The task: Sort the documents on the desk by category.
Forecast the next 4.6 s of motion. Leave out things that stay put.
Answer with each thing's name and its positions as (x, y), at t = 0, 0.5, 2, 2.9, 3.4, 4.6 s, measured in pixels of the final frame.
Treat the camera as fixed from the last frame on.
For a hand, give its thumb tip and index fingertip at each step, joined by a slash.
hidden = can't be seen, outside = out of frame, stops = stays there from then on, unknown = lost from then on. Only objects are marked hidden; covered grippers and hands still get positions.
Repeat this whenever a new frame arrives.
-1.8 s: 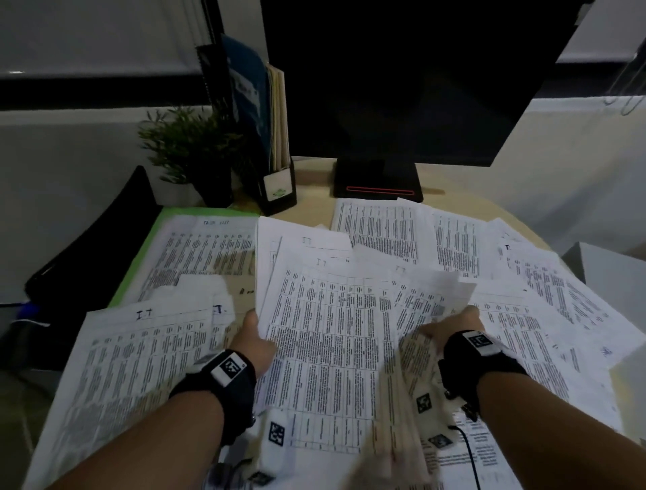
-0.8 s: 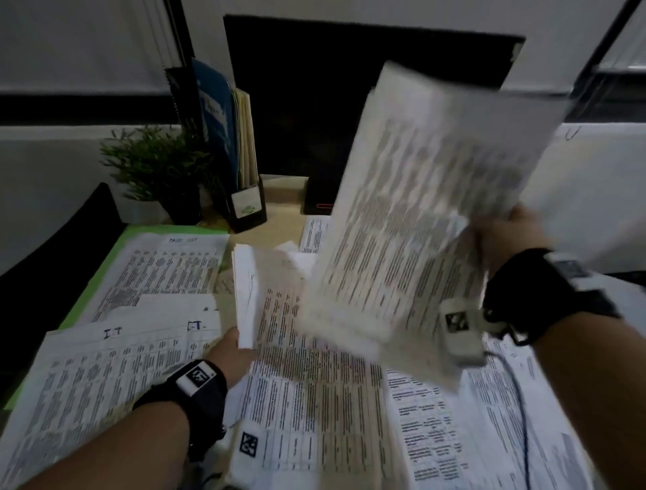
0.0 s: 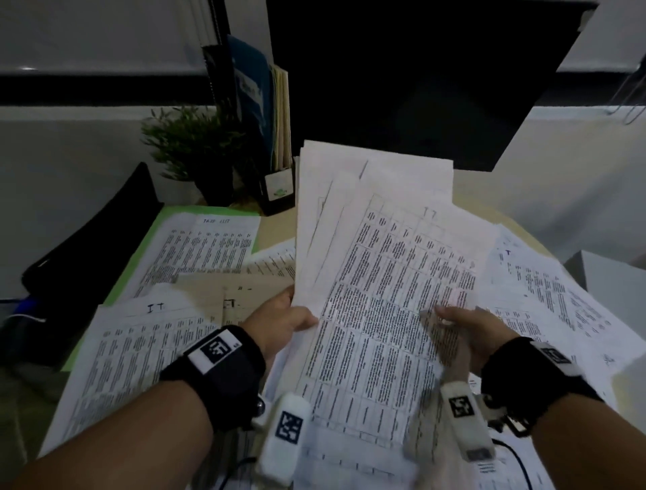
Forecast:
stack of printed sheets marked IT: (378, 308) (376, 327) (394, 236) (555, 284) (518, 301) (235, 405)
printed table sheet marked IT: (389, 323) (381, 337) (395, 253) (551, 305) (518, 307) (235, 410)
left hand: (316, 318)/(325, 297) (183, 371)/(187, 319) (194, 426)/(188, 344) (464, 249)/(453, 213) (445, 267)/(439, 253) (196, 388)/(199, 337)
right hand: (423, 316)/(426, 319) (418, 336)/(422, 338) (424, 250)/(442, 245) (641, 278)/outside (587, 288)/(604, 279) (272, 387)/(284, 368)

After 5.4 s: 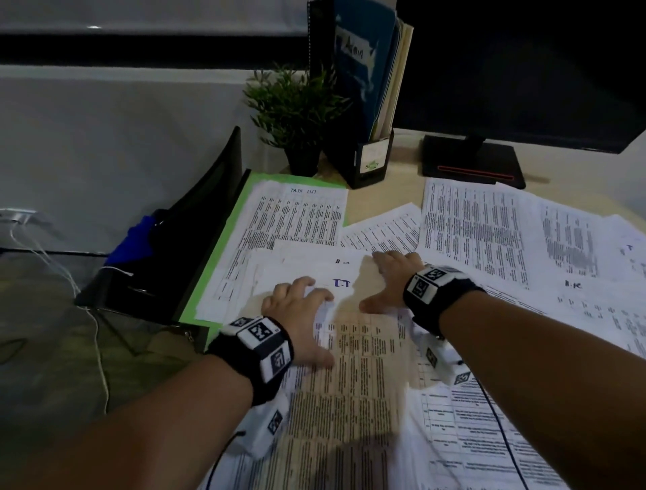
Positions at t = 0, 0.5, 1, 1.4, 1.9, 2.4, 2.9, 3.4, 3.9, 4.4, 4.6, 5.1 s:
stack of printed sheets marked IT: (338, 389) (325, 371) (327, 372) (340, 355) (341, 347) (338, 349) (334, 355) (333, 344) (323, 332) (363, 334) stops
printed sheet marked HR: (323, 258) (323, 258) (323, 258) (331, 264) (327, 260) (326, 259) (325, 259) (328, 254) (324, 240) (355, 251) stops
bunch of printed table sheets: (479, 424) (479, 424) (479, 424) (479, 424) (479, 424) (479, 424) (479, 424) (479, 424) (479, 424) (479, 424) (479, 424) outside
left hand: (337, 361)/(333, 293) (322, 337)/(325, 250) (325, 336)/(321, 280) (324, 335)/(332, 280) (324, 335)/(333, 276) (323, 336)/(334, 279) (323, 338)/(331, 285) (308, 288)/(321, 277) (294, 274)/(308, 276) (363, 290)/(351, 226) (470, 363)/(457, 283) (551, 403)/(523, 288)
right hand: (355, 309)/(373, 255) (358, 302)/(359, 274) (374, 253)/(373, 261) (376, 282)/(379, 257) (361, 277)/(361, 250) (366, 279)/(351, 265) (363, 280)/(363, 269) (367, 270)/(360, 246) (380, 248)/(382, 230) (533, 310)/(564, 290) (572, 382)/(632, 393) outside

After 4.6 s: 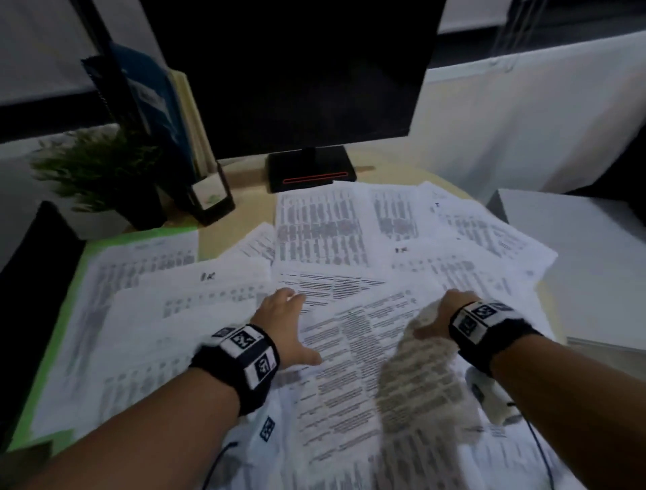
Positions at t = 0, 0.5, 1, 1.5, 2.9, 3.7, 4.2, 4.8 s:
bunch of printed table sheets: (373, 369) (386, 349) (376, 380) (365, 374) (372, 263) (361, 323) (354, 334) (354, 328)
printed sheet marked HR: (444, 273) (444, 273) (444, 273) (444, 273) (444, 273) (444, 273) (423, 309) (450, 296)
left hand: (323, 356)/(302, 287) (387, 361)/(351, 272) (355, 323)/(367, 327) (375, 321)/(374, 302) (356, 248)/(335, 255) (342, 315)/(335, 313) (330, 328)/(328, 320) (333, 341)/(334, 333)
right hand: (405, 334)/(447, 324) (460, 312)/(468, 313) (490, 315)/(493, 319) (487, 345)/(488, 331) (469, 363)/(468, 325) (490, 342)/(503, 325) (453, 335)/(456, 337) (497, 288)/(506, 298)

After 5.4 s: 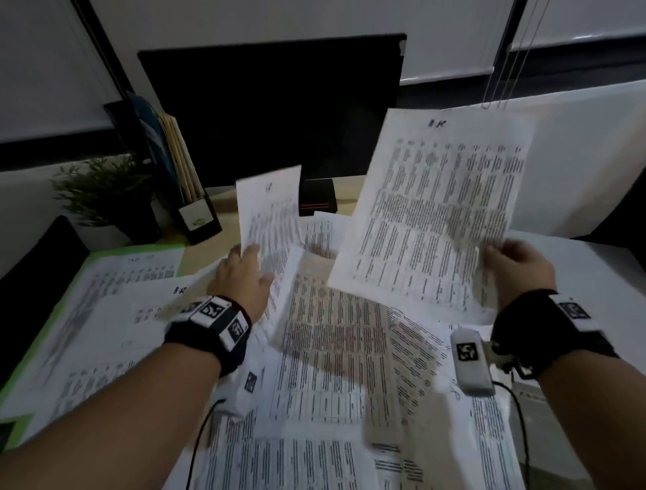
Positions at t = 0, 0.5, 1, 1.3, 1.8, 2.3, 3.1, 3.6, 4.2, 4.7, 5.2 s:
bunch of printed table sheets: (273, 232) (291, 178) (259, 131) (310, 244) (350, 367) (352, 371) (343, 365) (304, 306) (316, 369) (319, 371) (314, 376)
printed sheet marked HR: (434, 214) (356, 274) (345, 203) (349, 263) (357, 371) (358, 371) (344, 366) (306, 304) hidden hidden hidden
printed table sheet: (333, 354) (333, 354) (333, 354) (372, 411) (436, 372) (452, 341) (444, 216) (341, 401) (321, 373) (321, 374) (316, 376)
printed sheet marked IT: hidden hidden hidden hidden hidden hidden hidden hidden hidden (391, 331) (413, 325)
left hand: (269, 271)/(256, 244) (295, 265)/(296, 209) (271, 211)/(278, 151) (278, 253)/(278, 215) (312, 364)/(308, 350) (304, 368)/(304, 354) (286, 355)/(293, 332) (253, 319)/(269, 305) (277, 343)/(282, 314) (265, 362)/(268, 344) (263, 362)/(255, 337)
right hand: (484, 246)/(485, 244) (385, 304)/(387, 310) (386, 357)/(392, 334) (416, 343)/(424, 327) (437, 360)/(441, 350) (466, 352)/(474, 347) (511, 263)/(511, 253) (416, 330)/(408, 330) (371, 278)/(382, 264) (403, 343)/(408, 347) (444, 332)/(446, 334)

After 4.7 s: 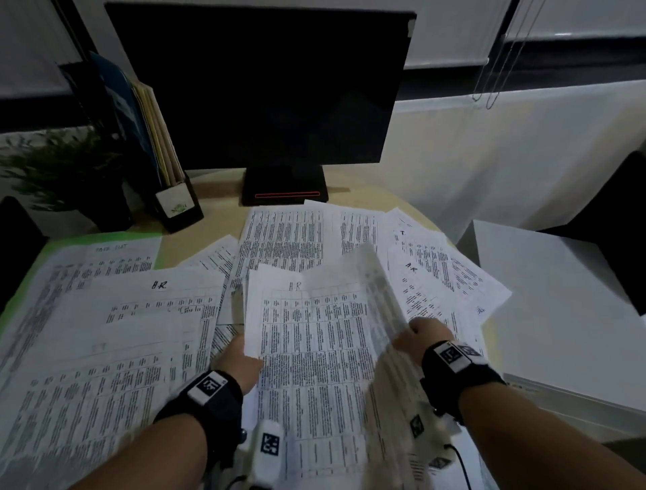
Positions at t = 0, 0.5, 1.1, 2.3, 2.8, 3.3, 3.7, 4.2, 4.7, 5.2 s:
bunch of printed table sheets: (313, 369) (307, 373) (316, 377) (335, 464) (329, 448) (324, 432) (334, 312) (313, 327) (311, 329) (328, 328)
printed sheet marked IT: (389, 328) (402, 321) (420, 280) (336, 304) (340, 267) (311, 245) (225, 308) (158, 376) (149, 430) (148, 439)
left hand: (256, 361)/(258, 341) (254, 361)/(244, 334) (250, 358)/(244, 333) (269, 349)/(267, 338) (274, 338)/(280, 318) (249, 315)/(255, 292) (153, 366)/(157, 343) (53, 436)/(53, 397) (38, 447)/outside (148, 435)/(135, 389)
right hand: (401, 340)/(405, 345) (440, 329)/(442, 331) (476, 300)/(467, 298) (386, 338)/(376, 333) unknown

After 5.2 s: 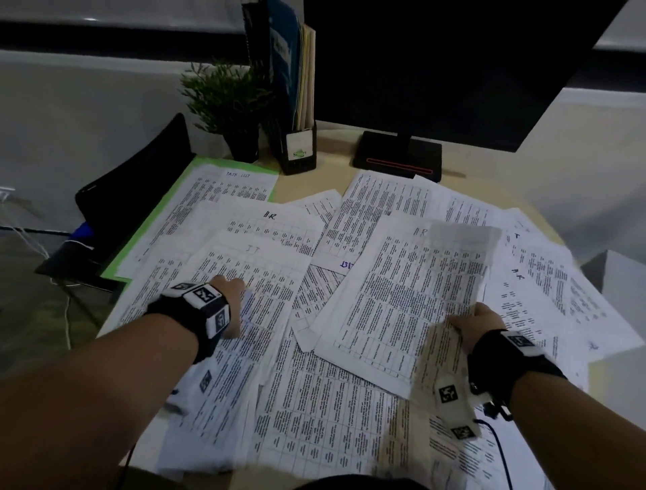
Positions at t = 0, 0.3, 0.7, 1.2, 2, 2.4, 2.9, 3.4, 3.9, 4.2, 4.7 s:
bunch of printed table sheets: (409, 303) (413, 311) (392, 329) (406, 328) (422, 331) (415, 329) (412, 327) (398, 294) (428, 312) (440, 333) (408, 319)
printed sheet marked IT: (237, 333) (228, 287) stops
printed sheets marked HR: (525, 308) (525, 308) (525, 308) (525, 308) (532, 305) (538, 336) (596, 271) (587, 272) (601, 327) (621, 346) (598, 352)
left hand: (242, 329)/(237, 291) (341, 280)/(320, 253) (352, 319)/(344, 310) (363, 308)/(359, 295) (380, 315)/(370, 300) (377, 315)/(365, 300) (365, 309)/(363, 295) (346, 270)/(367, 211) (373, 282)/(393, 222) (385, 299)/(408, 242) (365, 295)/(390, 264)
right hand: (450, 316)/(455, 313) (457, 330)/(455, 322) (506, 336)/(513, 337) (530, 336)/(554, 328) (535, 345)/(536, 346) (527, 369)/(535, 370) outside outside (621, 382)/(622, 369) (617, 411)/(628, 409) outside

